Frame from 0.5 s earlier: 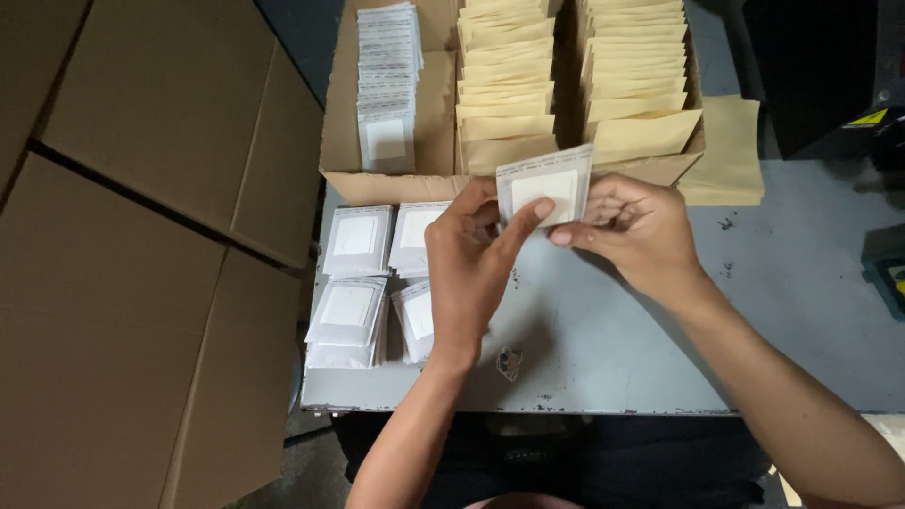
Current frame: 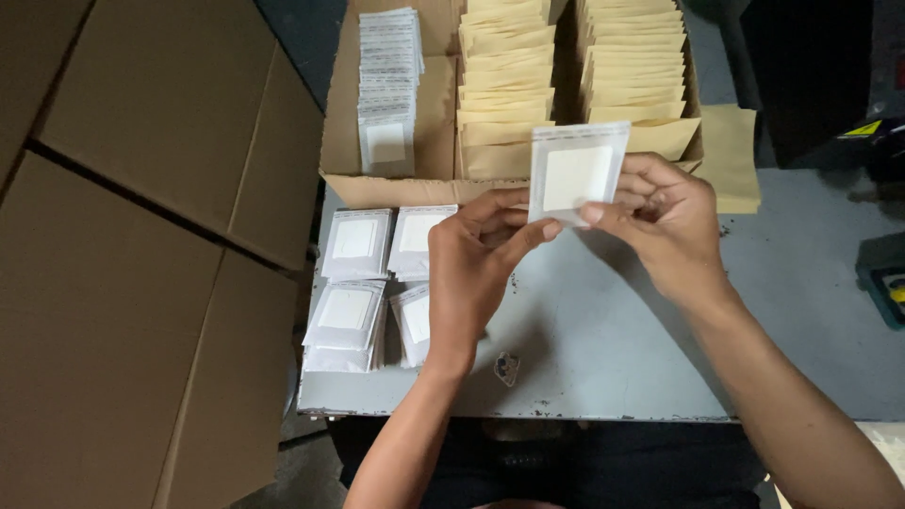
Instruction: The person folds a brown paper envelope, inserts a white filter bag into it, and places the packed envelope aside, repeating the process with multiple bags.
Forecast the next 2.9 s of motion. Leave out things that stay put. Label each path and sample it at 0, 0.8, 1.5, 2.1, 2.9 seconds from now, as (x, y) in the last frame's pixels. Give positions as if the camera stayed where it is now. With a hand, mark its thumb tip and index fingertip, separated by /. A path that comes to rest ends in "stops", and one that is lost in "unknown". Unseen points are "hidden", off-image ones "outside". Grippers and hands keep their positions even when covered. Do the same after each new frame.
white filter bag in clear sleeve: (578, 174) (567, 203) (525, 253) (500, 254) (497, 260)
left hand: (567, 227)/(546, 201) (554, 211)/(539, 199) (469, 227)/(467, 206) (457, 353)/(440, 329) (422, 371)/(420, 355)
right hand: (581, 209)/(594, 169) (565, 209)/(569, 200) (534, 261)/(536, 225) (505, 287)/(496, 256) (456, 355)/(449, 355)

